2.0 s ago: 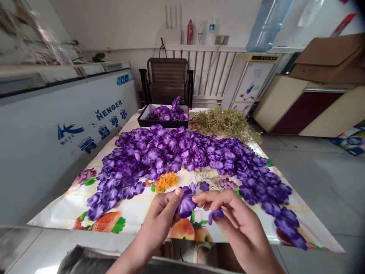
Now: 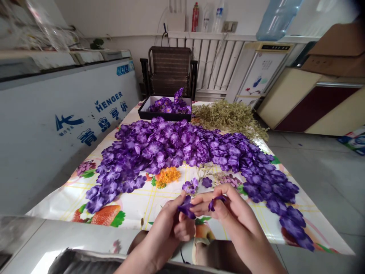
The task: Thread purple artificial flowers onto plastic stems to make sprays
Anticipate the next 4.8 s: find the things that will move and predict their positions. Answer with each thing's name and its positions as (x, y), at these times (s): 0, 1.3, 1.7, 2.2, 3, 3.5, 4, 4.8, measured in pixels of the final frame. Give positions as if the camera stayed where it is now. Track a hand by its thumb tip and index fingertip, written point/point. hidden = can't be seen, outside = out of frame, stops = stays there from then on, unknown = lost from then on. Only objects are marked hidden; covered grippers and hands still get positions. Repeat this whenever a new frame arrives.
large purple fabric flower: (186, 207) (184, 193) (189, 205) (194, 209) (222, 183) (215, 211) (209, 220) (210, 237)
small purple fabric flower: (216, 202) (207, 212) (193, 203) hidden hidden hidden hidden hidden
plastic stem with purple flowers: (191, 186) (191, 186) (191, 186) (191, 186) (194, 185) (197, 208) (202, 220) (200, 227)
left hand: (188, 191)/(178, 222) (185, 192)/(183, 203) (188, 204)/(192, 211) (186, 216)/(196, 211) (192, 193)/(196, 191) (195, 202)/(196, 210) (198, 214)/(202, 220) (198, 230)/(198, 239)
right hand: (214, 196)/(211, 203) (202, 208)/(203, 212) (195, 206)/(189, 210) (197, 209)/(195, 203) (222, 181)/(220, 177) (213, 204)/(217, 208) (212, 213)/(209, 221) (211, 225)/(210, 237)

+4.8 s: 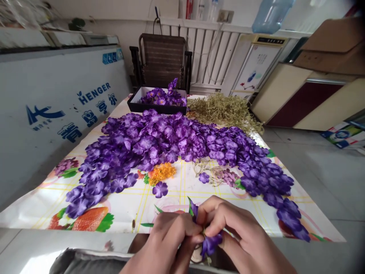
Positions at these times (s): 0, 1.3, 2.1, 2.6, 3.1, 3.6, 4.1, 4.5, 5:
large purple fabric flower: (212, 243) (204, 254) (195, 210) (187, 207) (182, 194) (181, 187) hidden hidden hidden
plastic stem with purple flowers: (200, 232) (198, 245) (198, 229) (193, 235) (197, 216) (192, 209) (193, 205) (193, 203) (188, 206)
left hand: (196, 235)/(197, 247) (196, 248)/(197, 260) (191, 210)/(191, 221) (192, 209)/(185, 218) (194, 201)/(186, 205) (190, 194)/(185, 195) (188, 200)/(191, 196) (188, 199)/(192, 198) (177, 197)/(179, 198)
right hand: (212, 228)/(212, 245) (203, 236)/(212, 255) (201, 206)/(198, 214) (195, 200)/(190, 210) (222, 188)/(209, 184) (193, 213)/(188, 210) (195, 201)/(193, 198) (195, 203)/(191, 193) (202, 195)/(196, 189)

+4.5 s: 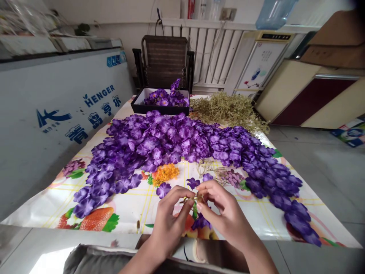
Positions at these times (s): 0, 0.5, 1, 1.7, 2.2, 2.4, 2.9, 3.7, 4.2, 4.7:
plastic stem with purple flowers: (197, 204) (193, 207) (189, 218) (183, 241) (145, 225) (152, 225) (158, 225) (163, 232) (168, 228) (171, 235)
small purple fabric flower: (208, 177) (208, 177) (208, 177) (207, 179) (193, 187) (194, 188) (192, 193) (190, 204) (199, 186) (188, 195)
large purple fabric flower: (164, 190) (164, 190) (164, 190) (164, 190) (164, 190) (163, 189) (171, 186) (178, 190) (183, 192) (184, 200)
left hand: (192, 200)/(196, 199) (181, 198)/(183, 199) (181, 205)/(179, 205) (204, 213)/(206, 222) (153, 193)/(154, 191) (161, 194)/(158, 189) (171, 188)/(168, 201) (176, 188)/(174, 205) (182, 192)/(176, 205) (183, 196)/(182, 207)
right hand: (199, 204)/(195, 194) (206, 196)/(200, 190) (198, 202)/(194, 192) (210, 195)/(198, 183) (193, 189)/(193, 188) (195, 186)/(195, 183) (193, 188)/(196, 191) (189, 202)/(190, 202) (200, 182)/(200, 181) (190, 202)/(186, 203)

